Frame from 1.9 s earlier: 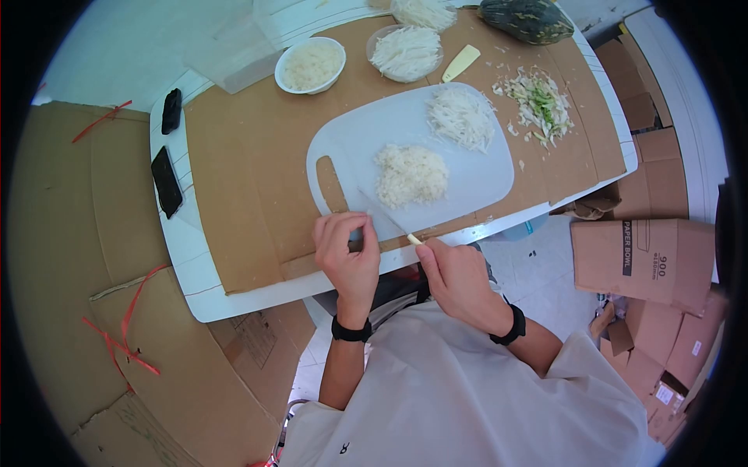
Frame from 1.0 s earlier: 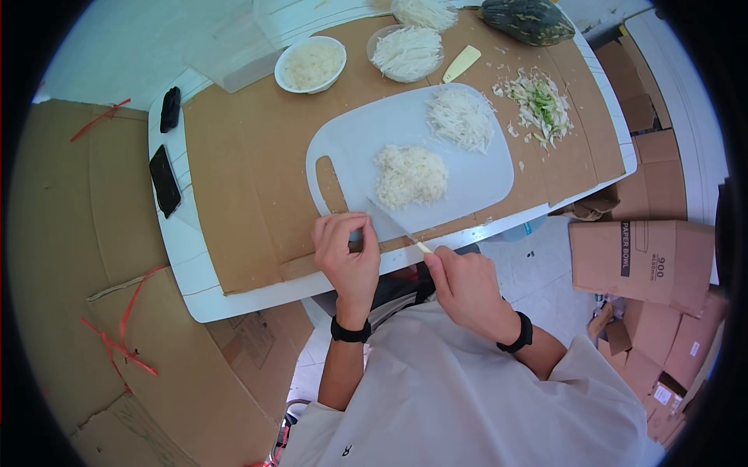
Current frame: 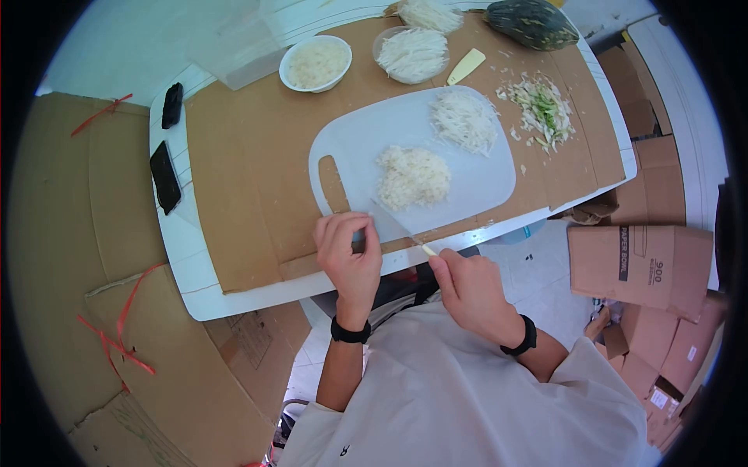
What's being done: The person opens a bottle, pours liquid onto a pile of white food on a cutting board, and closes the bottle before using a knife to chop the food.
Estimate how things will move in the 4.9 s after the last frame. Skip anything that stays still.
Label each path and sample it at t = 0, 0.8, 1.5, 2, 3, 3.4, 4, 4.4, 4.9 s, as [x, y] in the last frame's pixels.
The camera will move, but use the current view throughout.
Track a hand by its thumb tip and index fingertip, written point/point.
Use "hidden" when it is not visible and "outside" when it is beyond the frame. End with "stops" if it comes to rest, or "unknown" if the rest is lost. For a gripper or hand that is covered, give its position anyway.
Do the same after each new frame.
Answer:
small knife with a pale yellow handle: [413, 237] [389, 231] [407, 229] [402, 235] [405, 239] [393, 231] [404, 235] [402, 238] [410, 243]
right hand: [432, 261]/[445, 277] [408, 254]/[426, 266] [429, 248]/[439, 268] [424, 255]/[438, 273] [426, 261]/[439, 276] [414, 252]/[429, 265] [427, 253]/[439, 274] [425, 258]/[437, 276] [433, 262]/[445, 280]

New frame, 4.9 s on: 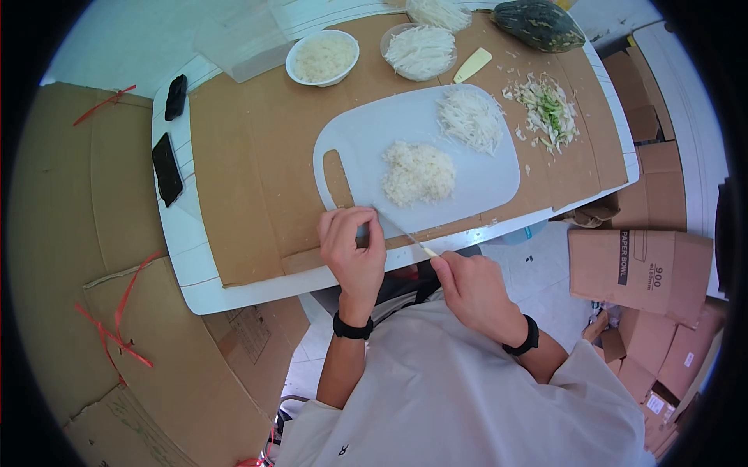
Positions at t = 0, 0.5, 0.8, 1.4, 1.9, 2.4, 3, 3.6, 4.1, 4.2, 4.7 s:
small knife with a pale yellow handle: [414, 239] [409, 238] [408, 238] [407, 232] [406, 239] [420, 226] [409, 236] [407, 236] [405, 224] [408, 223] [404, 236]
right hand: [437, 259]/[448, 278] [432, 258]/[442, 277] [429, 260]/[440, 276] [428, 252]/[438, 271] [425, 258]/[438, 276] [439, 246]/[448, 264] [429, 259]/[445, 276] [428, 257]/[442, 275] [422, 247]/[434, 263] [427, 246]/[437, 263] [425, 255]/[440, 273]

